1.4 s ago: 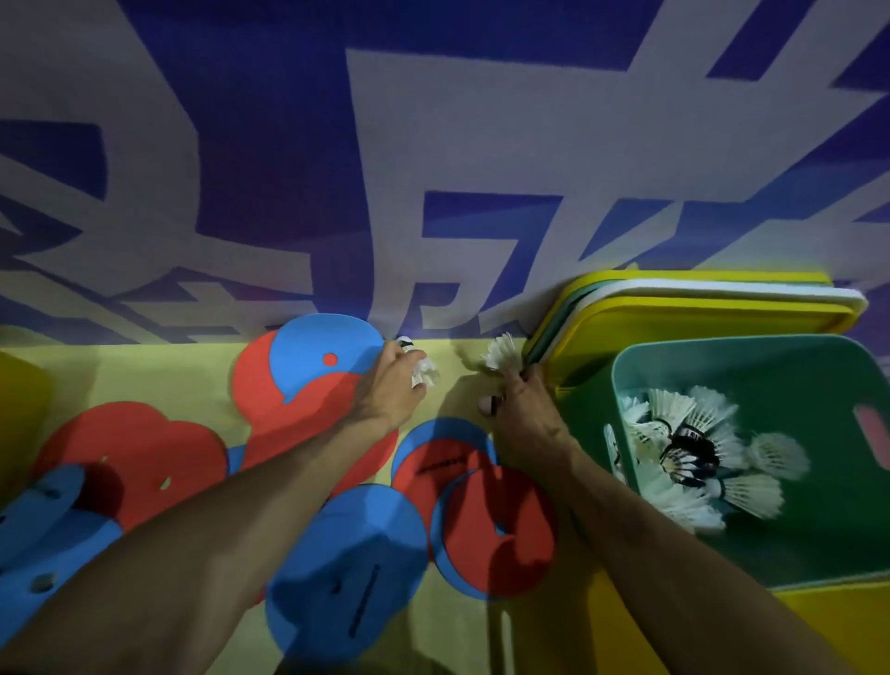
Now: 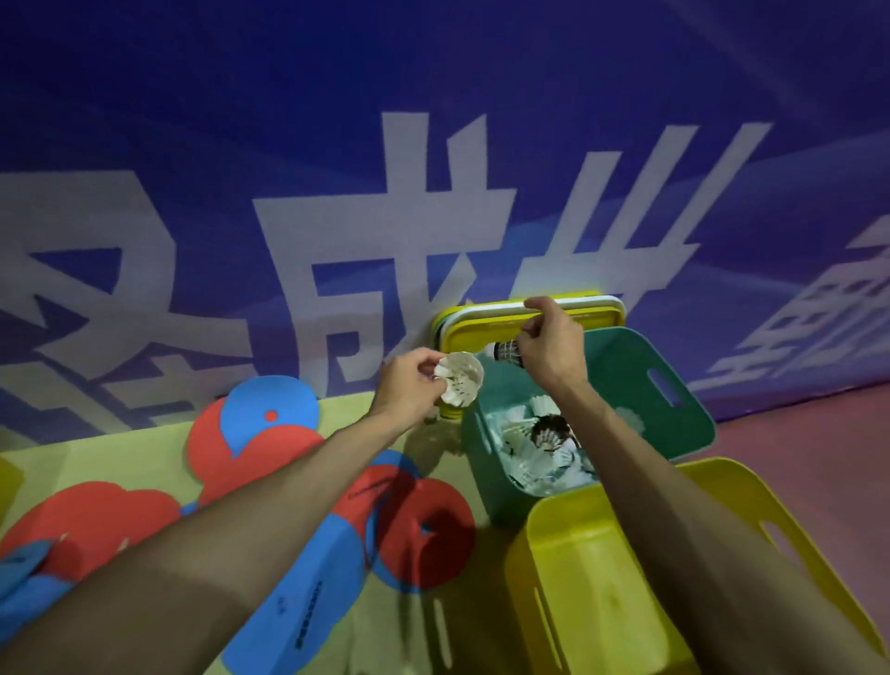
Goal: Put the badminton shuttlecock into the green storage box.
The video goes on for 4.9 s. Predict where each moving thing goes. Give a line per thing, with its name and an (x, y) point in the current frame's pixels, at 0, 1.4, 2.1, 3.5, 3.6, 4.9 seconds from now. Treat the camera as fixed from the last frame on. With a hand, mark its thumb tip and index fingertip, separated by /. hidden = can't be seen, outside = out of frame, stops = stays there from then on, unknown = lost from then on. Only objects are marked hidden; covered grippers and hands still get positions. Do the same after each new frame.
white shuttlecock: hidden hidden (249, 412) (343, 387) (386, 389) hidden
white shuttlecock: (410, 393) (410, 393) (410, 393) (395, 362) (426, 358) hidden
red flat disc: (207, 440) (217, 439) (303, 431) (319, 494) stops
blue flat disc: (270, 413) (269, 411) (355, 447) (360, 453) stops
left hand: (443, 382)/(449, 363) (215, 412)/(215, 401) (305, 427)/(306, 445) (332, 391)/(340, 391) (371, 389)/(378, 391) (308, 496)/(321, 476)
right hand: (535, 334)/(526, 306) (291, 409)/(294, 400) (372, 467)/(372, 464) (413, 351)/(412, 357) (445, 349)/(445, 356) (392, 438)/(380, 426)

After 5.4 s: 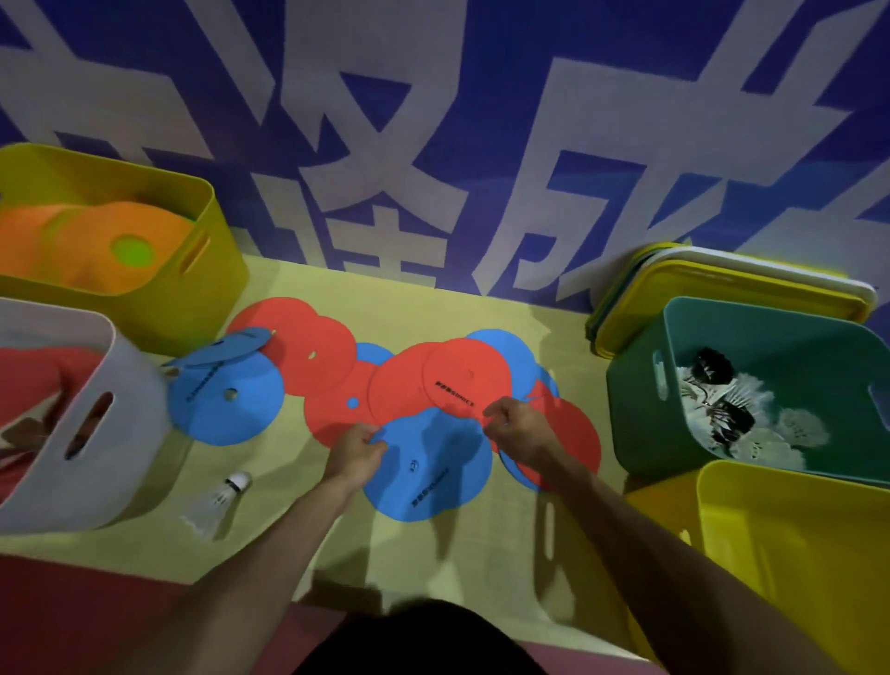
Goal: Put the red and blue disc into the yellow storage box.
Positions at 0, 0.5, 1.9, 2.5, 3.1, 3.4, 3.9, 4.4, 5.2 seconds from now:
blue flat disc: (417, 468) (436, 480) (525, 395) (717, 536) (684, 539) stops
blue flat disc: (474, 454) (476, 445) (607, 386) (841, 584) (782, 578) stops
red flat disc: (567, 440) (567, 440) (567, 440) (567, 440) (567, 440) (567, 440) (567, 440) (551, 441) (545, 446)
left hand: (384, 447)/(389, 445) (402, 466)/(393, 464) (493, 387)/(496, 372) (795, 524)/(800, 509) (760, 510)/(783, 514) (704, 475)/(726, 475) (483, 416)/(503, 413) (461, 445)/(469, 440) (518, 457)/(513, 453)
right hand: (493, 427)/(488, 415) (483, 462)/(489, 448) (652, 370)/(633, 355) outside (860, 551)/(870, 564) (811, 468)/(820, 481) (581, 394)/(580, 396) (553, 444)/(572, 434) (566, 428)/(581, 411)

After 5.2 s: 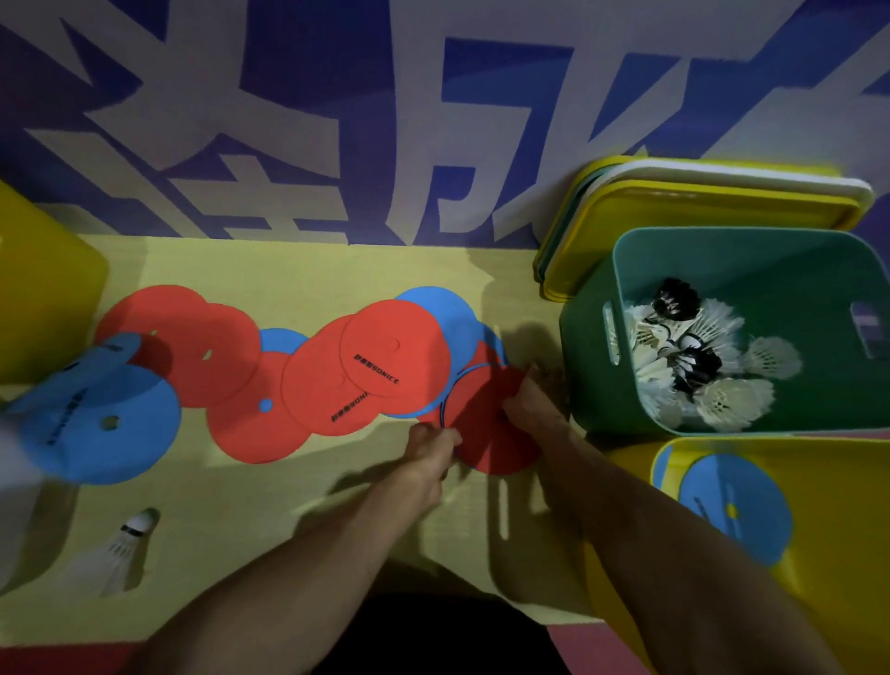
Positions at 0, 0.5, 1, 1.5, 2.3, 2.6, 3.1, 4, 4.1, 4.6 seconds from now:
red flat disc: (492, 419) (488, 428) (542, 343) (539, 304) (809, 464) (713, 484) (725, 549) stops
blue flat disc: (445, 411) (436, 406) (497, 418) (459, 373) (726, 444) (667, 468) (716, 454) stops
left hand: (461, 440)/(456, 436) (439, 423)/(451, 429) (462, 447)/(471, 442) (457, 386)/(464, 390) (833, 475)/(860, 497) (768, 497)/(800, 505) (606, 393)/(636, 399) (355, 362)/(358, 354) (366, 356)/(347, 343) (354, 351)/(360, 338)
right hand: (513, 399)/(530, 373) (530, 404)/(535, 389) (592, 360)/(585, 344) (613, 310)/(600, 291) outside outside/(857, 517) (720, 419)/(692, 400) (453, 354)/(454, 344) (450, 363)/(449, 353) (447, 372)/(437, 373)

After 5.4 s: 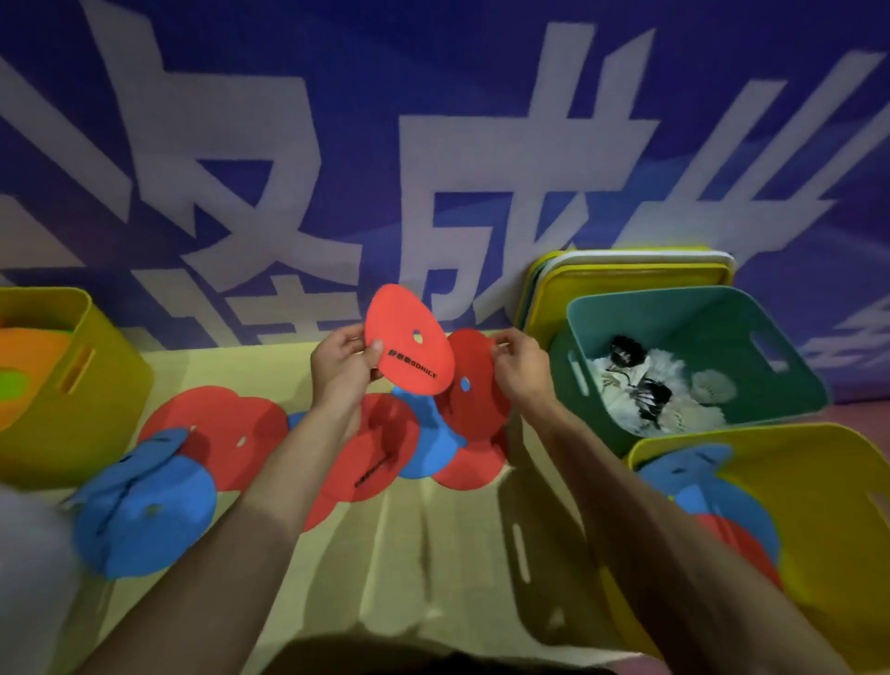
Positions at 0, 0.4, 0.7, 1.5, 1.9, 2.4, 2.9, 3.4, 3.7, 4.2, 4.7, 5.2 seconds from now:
red flat disc: (410, 340) (577, 369) (670, 459) (649, 506) stops
red flat disc: (471, 384) (654, 416) (771, 502) (729, 562) stops
red flat disc: (371, 448) (371, 448) (371, 448) (371, 448) (371, 448) (371, 448) (369, 441) (371, 455) (370, 474) (388, 435) (605, 416) (691, 501)
blue flat disc: (424, 443) (424, 443) (424, 443) (424, 443) (424, 443) (424, 443) (427, 435) (431, 426) (449, 422) (470, 404) (718, 414) (791, 518)
left hand: (377, 344)/(373, 326) (539, 378)/(543, 354) (649, 446)/(660, 432) (554, 442)/(577, 432) (397, 428)/(414, 413) (330, 451)/(332, 433) (337, 443)/(324, 429) (357, 476)/(326, 447) (347, 500)/(316, 475) (376, 424)/(371, 416) (598, 387)/(604, 378) (730, 474)/(730, 464)
right hand: (497, 348)/(489, 343) (723, 383)/(702, 374) outside/(862, 484) (670, 424)/(653, 429) (497, 394)/(486, 398) (453, 424)/(456, 416) (447, 432)/(451, 416) (450, 410)/(449, 412) (476, 410)/(471, 413) (502, 366)/(498, 365) (800, 360)/(771, 353) (887, 483)/(854, 463)

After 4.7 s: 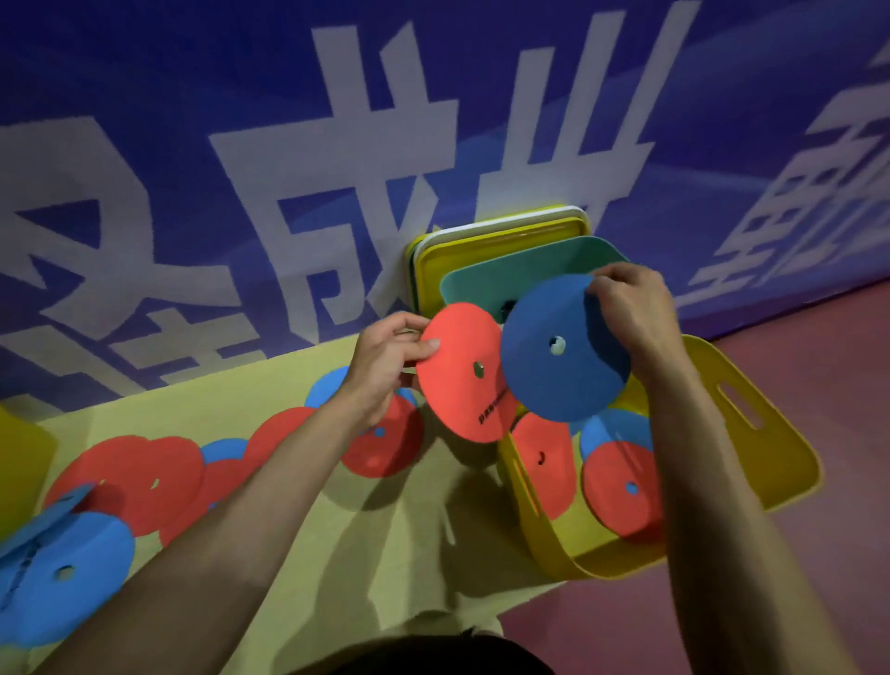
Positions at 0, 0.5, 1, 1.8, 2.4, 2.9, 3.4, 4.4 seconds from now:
red flat disc: (467, 372) (569, 431) (534, 427) stops
blue flat disc: (563, 347) (654, 426) (587, 463) stops
red flat disc: (281, 434) (281, 434) (281, 434) (281, 434) (293, 450) (313, 463) (279, 441) (564, 412)
blue flat disc: (328, 388) (328, 388) (328, 388) (328, 388) (349, 403) (346, 403) (346, 387) (632, 412)
left hand: (438, 344)/(438, 334) (578, 396)/(577, 388) (504, 381)/(523, 377) (265, 440)/(277, 426) (288, 433)/(264, 421) (288, 454)/(274, 436) (277, 422)/(271, 412) (551, 371)/(553, 363)
right hand: (597, 282)/(580, 282) (700, 372)/(679, 362) (578, 377)/(564, 385) (372, 377)/(368, 370) (369, 400)/(388, 377) (364, 386)/(370, 378) (349, 363)/(346, 365) (681, 373)/(667, 371)

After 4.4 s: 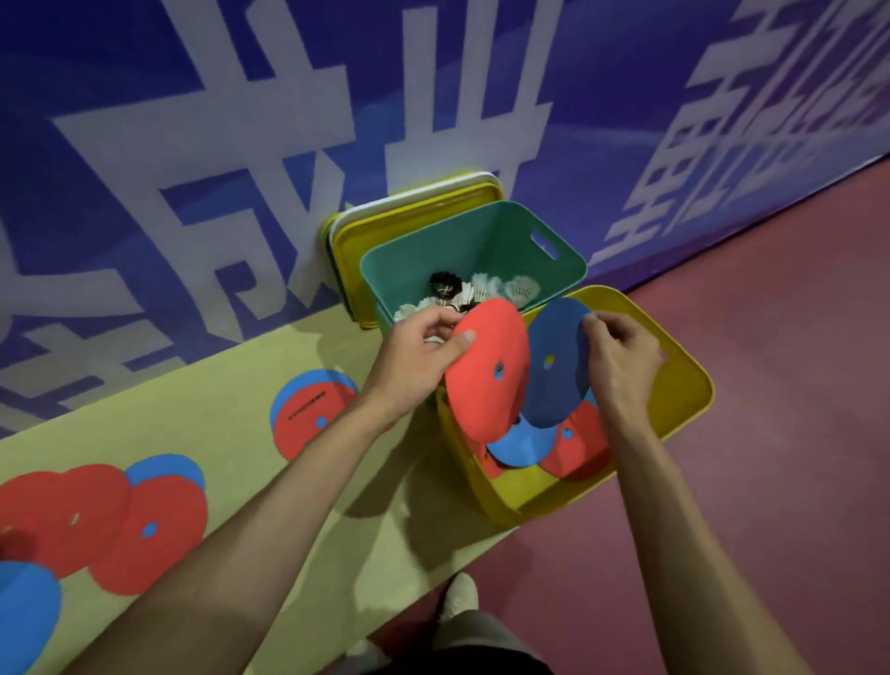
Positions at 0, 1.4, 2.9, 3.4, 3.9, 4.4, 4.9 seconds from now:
blue flat disc: (555, 362) (509, 409) stops
red flat disc: (316, 420) (325, 428) (346, 419) (402, 382) (535, 340) (513, 424) (513, 424)
blue flat disc: (309, 381) (309, 381) (212, 419) (284, 411) (491, 374) (537, 471) hidden
left hand: (470, 333)/(470, 325) (244, 428)/(256, 420) (200, 405)/(184, 409) (231, 415)/(225, 409) (453, 368)/(445, 360) (463, 394)/(470, 381) (244, 471)/(248, 459)
right hand: (589, 319)/(577, 319) (328, 393)/(331, 389) (331, 398)/(327, 387) (373, 341)/(370, 337) (580, 302)/(575, 299) (531, 356)/(524, 356) (306, 419)/(296, 426)

